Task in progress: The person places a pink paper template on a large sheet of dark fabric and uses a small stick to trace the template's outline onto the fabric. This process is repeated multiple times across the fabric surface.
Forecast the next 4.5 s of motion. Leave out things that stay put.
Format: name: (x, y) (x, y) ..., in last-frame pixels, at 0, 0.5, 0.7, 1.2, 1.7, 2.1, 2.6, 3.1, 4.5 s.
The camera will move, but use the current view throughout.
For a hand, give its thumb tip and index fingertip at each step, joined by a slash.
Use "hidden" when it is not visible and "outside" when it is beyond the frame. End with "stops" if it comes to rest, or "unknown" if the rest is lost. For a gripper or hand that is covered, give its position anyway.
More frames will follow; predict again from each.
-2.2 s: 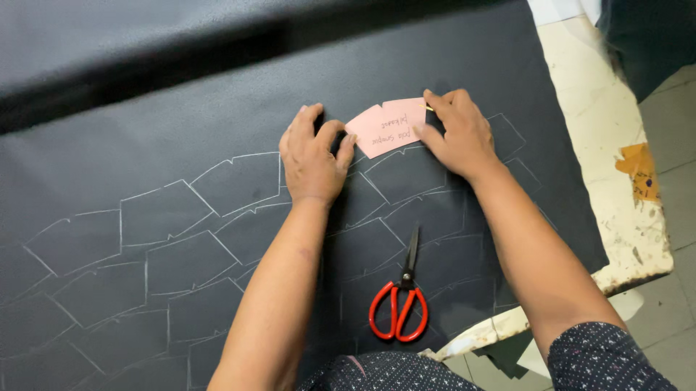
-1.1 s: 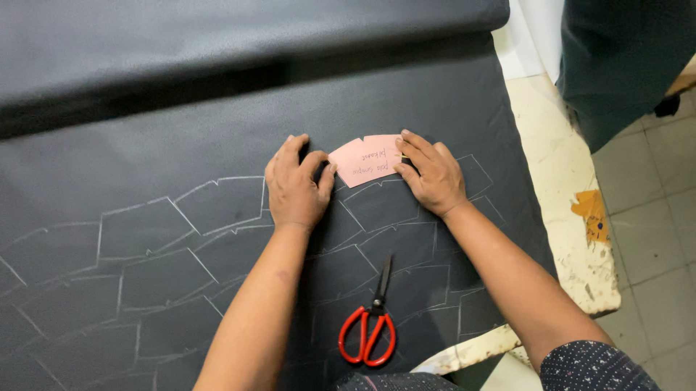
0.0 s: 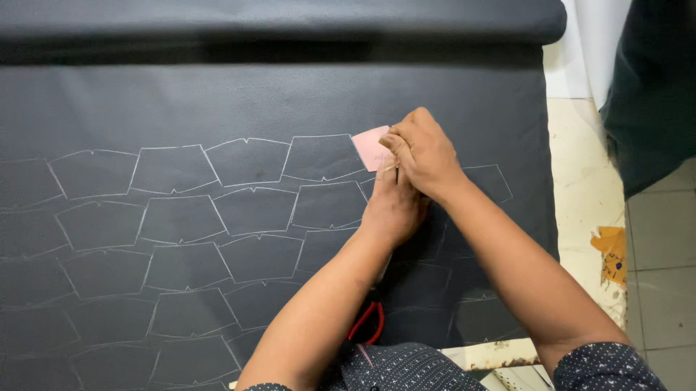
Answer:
thin gold marking stick: (393, 160) (382, 112) (367, 122) (406, 117) (411, 120) (410, 117) (445, 123) (444, 151) (411, 161)
left hand: (429, 199)/(421, 157) (425, 203)/(410, 160) (425, 203)/(409, 156) (424, 203)/(408, 155) (425, 203)/(409, 155) (426, 203)/(409, 156) (417, 186)/(411, 157) (410, 131)/(399, 151) (399, 136)/(403, 143)
right hand: (391, 139)/(393, 138) (373, 124)/(372, 121) (363, 120)/(361, 121) (397, 117)/(398, 116) (400, 122)/(401, 121) (402, 118)/(401, 118) (438, 122)/(438, 123) (438, 150)/(436, 149) (405, 162)/(405, 156)

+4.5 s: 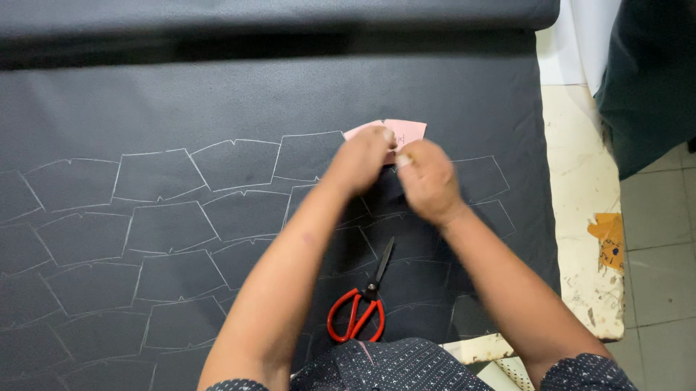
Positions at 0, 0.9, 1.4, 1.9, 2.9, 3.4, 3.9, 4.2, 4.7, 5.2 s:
pink paper template: (387, 140) (480, 129) (468, 128) (467, 129) (466, 131) (467, 130) (465, 129) (455, 131) (457, 129) (465, 128)
thin gold marking stick: (407, 157) hidden hidden hidden hidden (550, 93) (442, 129) (448, 104) (457, 103) (506, 97)
left hand: (393, 131)/(397, 138) (406, 185)/(397, 180) (432, 152)/(428, 143) (430, 153)/(428, 145) (430, 156)/(434, 147) (466, 180)/(460, 153) (467, 184)/(466, 151) (468, 186)/(464, 155) (469, 183)/(464, 151) (470, 187)/(467, 146)
right hand: (400, 158)/(400, 153) (509, 139)/(520, 127) (492, 131)/(496, 124) (492, 130)/(496, 121) (490, 137)/(495, 126) (546, 83)/(532, 92) (434, 129)/(433, 138) (436, 107)/(439, 110) (447, 102)/(448, 105) (494, 96)/(496, 98)

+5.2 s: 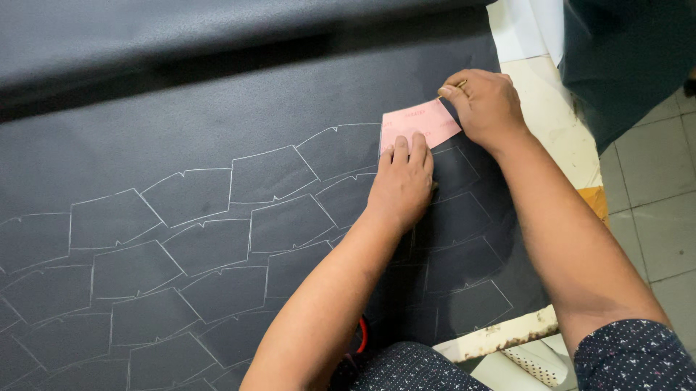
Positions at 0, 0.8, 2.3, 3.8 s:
pink paper template: (418, 126) (422, 125) (424, 123) (445, 166)
thin gold marking stick: (456, 87) (486, 124) (422, 152) (470, 348)
left hand: (434, 185)/(424, 143) (391, 155)/(419, 142) (410, 105)/(415, 134) (366, 343)/(348, 305)
right hand: (443, 88)/(445, 89) (477, 122)/(477, 123) (412, 154)/(413, 150) (463, 354)/(462, 333)

